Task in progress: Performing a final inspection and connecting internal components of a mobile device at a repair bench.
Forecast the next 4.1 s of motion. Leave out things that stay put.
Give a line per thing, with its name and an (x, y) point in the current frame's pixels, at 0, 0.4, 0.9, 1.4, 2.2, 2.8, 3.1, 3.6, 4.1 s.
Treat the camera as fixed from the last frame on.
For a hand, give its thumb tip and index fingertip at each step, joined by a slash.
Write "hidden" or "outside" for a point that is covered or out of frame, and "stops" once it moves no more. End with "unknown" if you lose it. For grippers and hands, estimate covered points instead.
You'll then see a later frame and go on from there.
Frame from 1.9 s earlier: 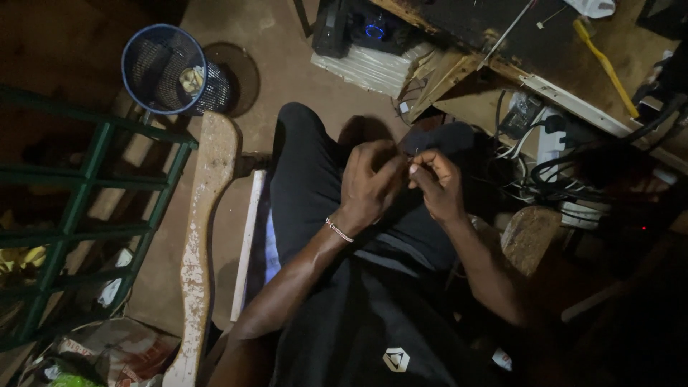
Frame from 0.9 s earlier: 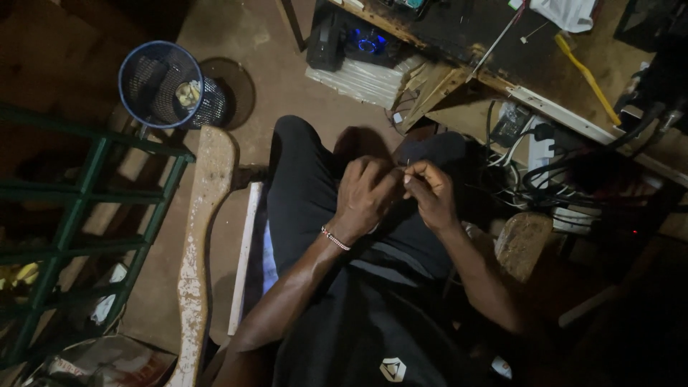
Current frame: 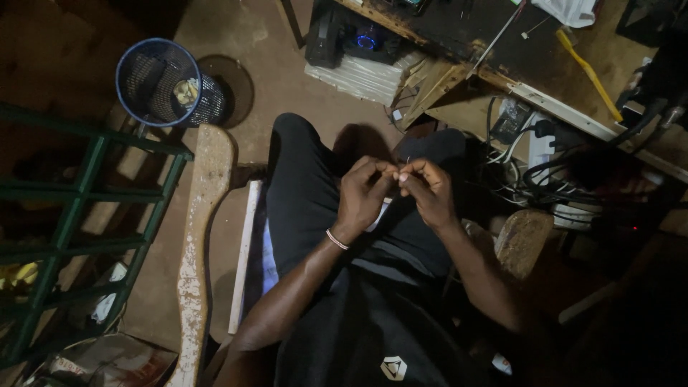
left hand: (396, 173)/(396, 172) (395, 171)/(396, 169) (396, 170)/(395, 164) (401, 167)/(400, 162) (404, 167)/(402, 161) (403, 167)/(400, 160) (399, 166)/(394, 155) (395, 168)/(395, 166) (399, 169)/(399, 166)

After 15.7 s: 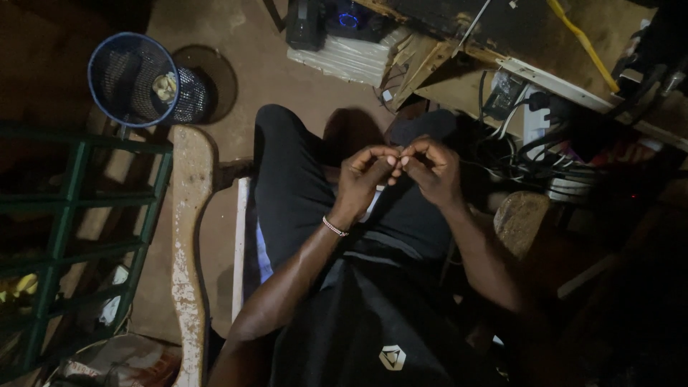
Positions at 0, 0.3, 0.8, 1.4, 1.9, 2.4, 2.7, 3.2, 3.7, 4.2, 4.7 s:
right hand: (403, 157)/(407, 157) (402, 159)/(407, 159) (401, 159)/(406, 159) (396, 163)/(401, 162) (400, 162)/(404, 156) (396, 163)/(402, 156) (396, 164)/(400, 156) (394, 160)/(399, 158) (390, 161)/(393, 159) (393, 156)/(393, 154) (390, 161)/(393, 164)

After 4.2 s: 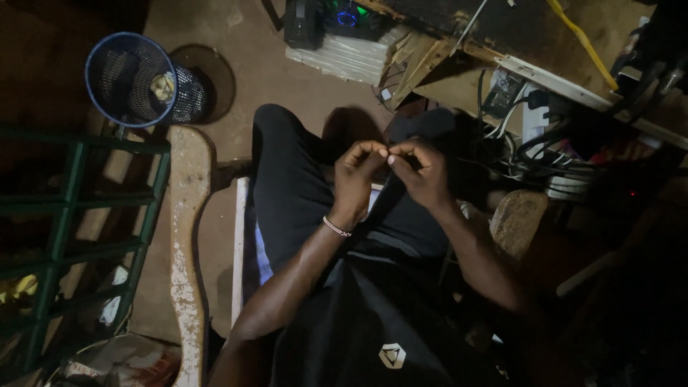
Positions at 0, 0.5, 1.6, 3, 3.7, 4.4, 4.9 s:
left hand: (385, 151)/(386, 150) (388, 159)/(388, 156) (394, 165)/(396, 158) (390, 163)/(393, 161) (391, 167)/(396, 164) (385, 154)/(388, 153) (386, 156)/(384, 156)
right hand: (391, 155)/(391, 152) (388, 160)/(391, 162) (386, 171)/(399, 174) (390, 173)/(402, 175) (392, 173)/(401, 173) (390, 161)/(393, 160) (391, 162)/(392, 160)

